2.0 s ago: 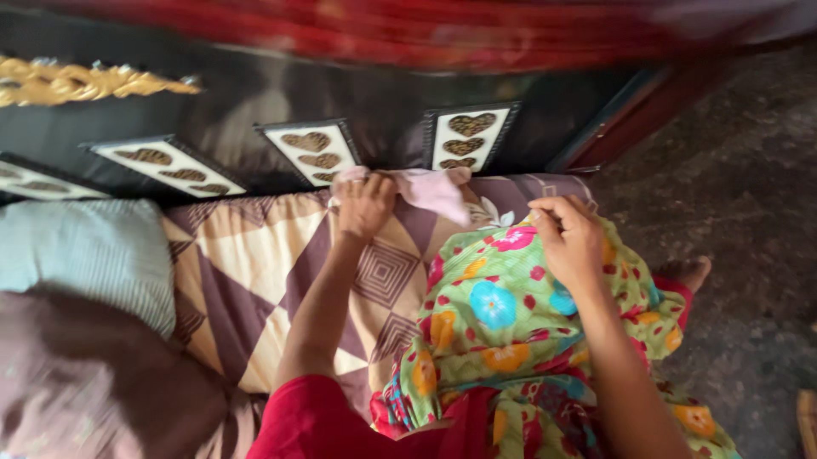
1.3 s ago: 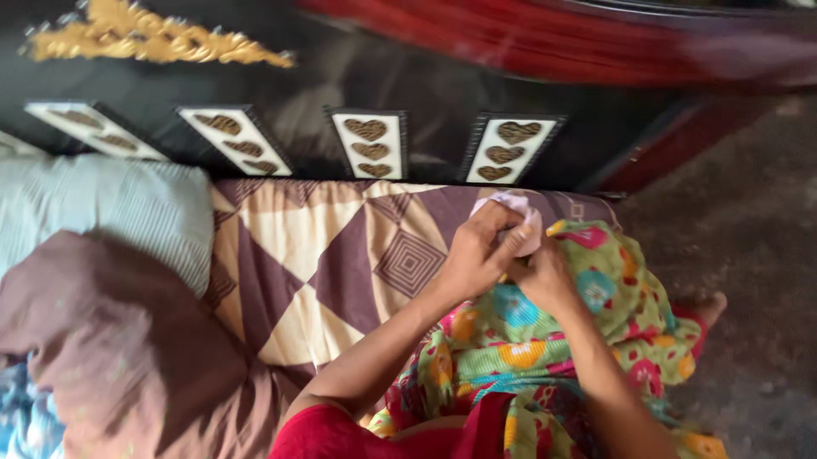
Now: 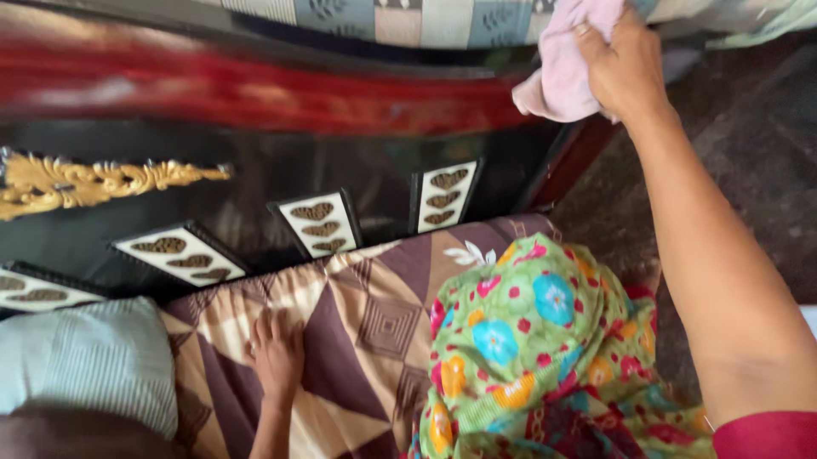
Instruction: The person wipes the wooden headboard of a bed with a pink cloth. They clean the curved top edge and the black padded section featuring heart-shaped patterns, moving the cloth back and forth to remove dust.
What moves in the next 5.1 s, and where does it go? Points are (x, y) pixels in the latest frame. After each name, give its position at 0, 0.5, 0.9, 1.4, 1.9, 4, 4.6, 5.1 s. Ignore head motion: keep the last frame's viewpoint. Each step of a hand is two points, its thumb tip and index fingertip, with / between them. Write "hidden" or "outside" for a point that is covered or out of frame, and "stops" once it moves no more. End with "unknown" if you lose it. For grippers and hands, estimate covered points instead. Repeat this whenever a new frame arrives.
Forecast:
pink cloth: (567, 66) outside (417, 85) (628, 77) (687, 54) (589, 134) (536, 210) (582, 145)
left hand: (300, 324)/(282, 310) (304, 319)/(287, 307) (296, 322)/(283, 308) (408, 272)/(403, 239) (645, 76)/(603, 45) (646, 65)/(610, 48) (646, 71)/(601, 49) (643, 69)/(598, 47)
right hand: (586, 28)/(591, 15) outside (389, 48)/(420, 85) (602, 44)/(606, 52) (693, 25)/(678, 25) (573, 154)/(591, 128) (530, 218)/(539, 200) (601, 136)/(623, 122)

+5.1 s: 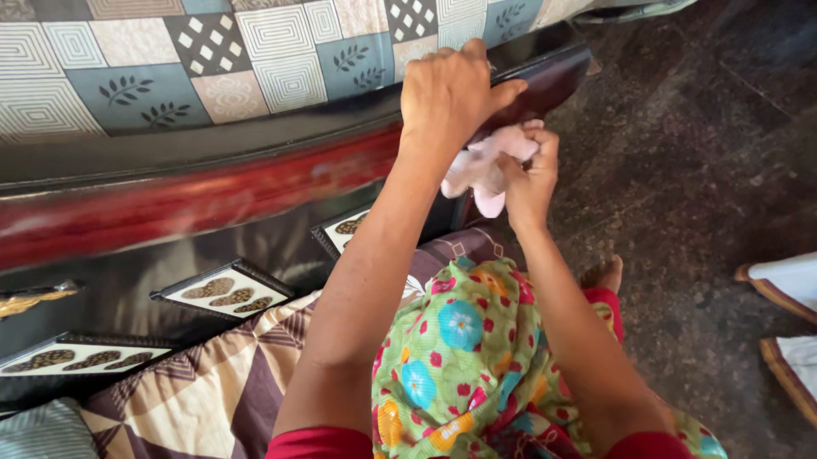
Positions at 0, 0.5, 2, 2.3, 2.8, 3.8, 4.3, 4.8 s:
pink cloth: (488, 163) (527, 160) (467, 189) (452, 218) (451, 258) (237, 302) (299, 250) (276, 248)
left hand: (522, 83)/(468, 65) (521, 84)/(465, 67) (523, 82)/(465, 66) (524, 78)/(468, 63) (456, 253)/(434, 232) (202, 311)/(218, 300) (342, 216)/(310, 210) (315, 232)/(283, 215)
right hand: (506, 150)/(525, 133) (545, 142)/(570, 126) (451, 211)/(461, 171) (448, 243)/(459, 204) (456, 288)/(452, 266) (461, 280)/(470, 281) (465, 276)/(472, 277) (468, 274)/(473, 276)

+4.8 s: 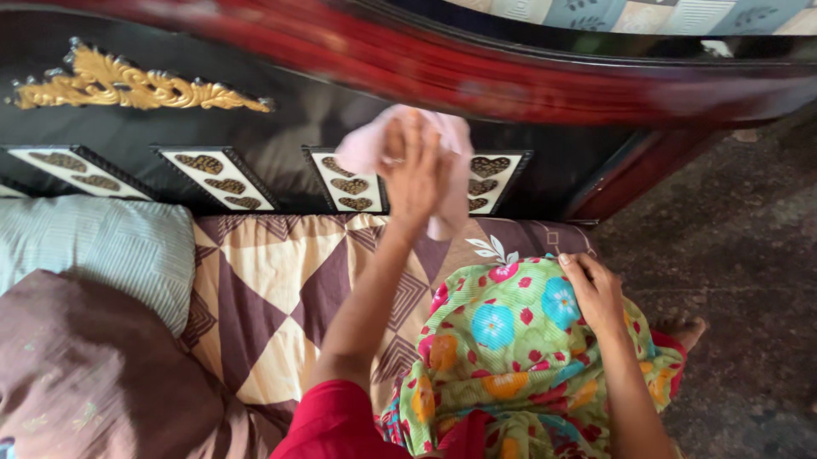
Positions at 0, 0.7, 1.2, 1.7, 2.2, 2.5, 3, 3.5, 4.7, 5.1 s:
pink cloth: (411, 150) (355, 141) (233, 101) (139, 103) (343, 150) (239, 141) (159, 158) (132, 145) (229, 200) (251, 210)
left hand: (449, 154)/(434, 125) (372, 122)/(325, 94) (235, 74)/(171, 54) (131, 81)/(104, 86) (352, 137)/(303, 125) (213, 133)/(173, 132) (173, 129)/(136, 129) (129, 140)/(103, 147) (230, 180)/(236, 185) (286, 201)/(280, 207)
right hand: (565, 257)/(564, 264) (564, 254)/(565, 263) (565, 255)/(566, 264) (559, 253)/(558, 260) (525, 247)/(537, 250) (529, 242)/(536, 245) (531, 252)/(545, 247) (533, 248)/(540, 247) (533, 242)/(535, 246) (536, 242)/(539, 245)

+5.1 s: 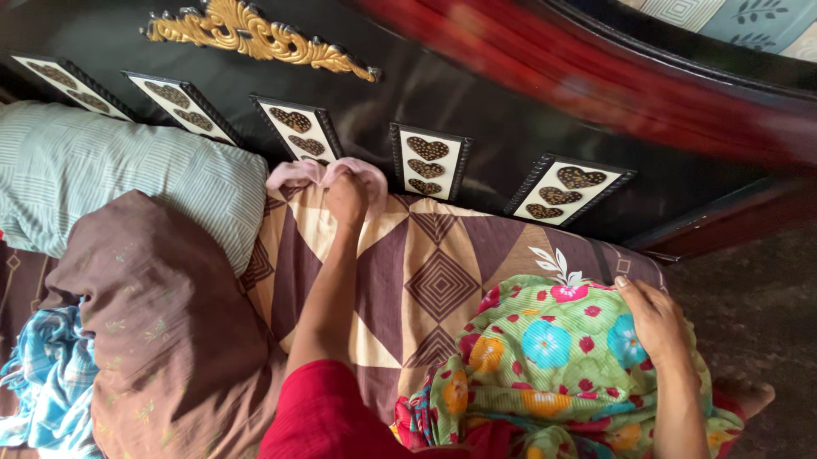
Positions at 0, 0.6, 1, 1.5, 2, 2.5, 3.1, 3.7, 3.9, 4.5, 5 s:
pink cloth: (329, 179) (450, 148) (425, 201) (342, 120) (360, 180) (357, 109) (378, 173) (567, 208) (548, 191) (491, 160) (472, 211)
left hand: (363, 177)/(355, 182) (435, 141)/(418, 125) (435, 205)/(431, 191) (342, 127)/(323, 116) (357, 181)/(355, 170) (364, 103)/(343, 89) (377, 162)/(359, 151) (550, 200)/(558, 176) (517, 189)/(521, 166) (530, 177)/(521, 155) (510, 233)/(501, 212)
right hand: (624, 280)/(623, 283) (637, 287)/(629, 290) (636, 288)/(630, 290) (643, 290)/(635, 292) (640, 288)/(631, 292) (642, 292)/(633, 294) (638, 296)/(629, 295) (644, 299)/(635, 300) stops

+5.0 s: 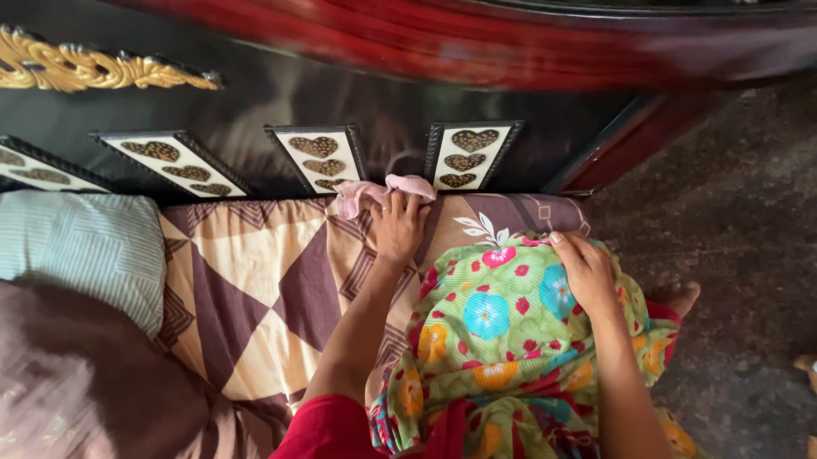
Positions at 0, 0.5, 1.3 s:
pink cloth: (386, 194) (409, 180) (506, 201)
left hand: (428, 206)/(415, 187) (425, 172)/(408, 166) (507, 220)/(513, 195)

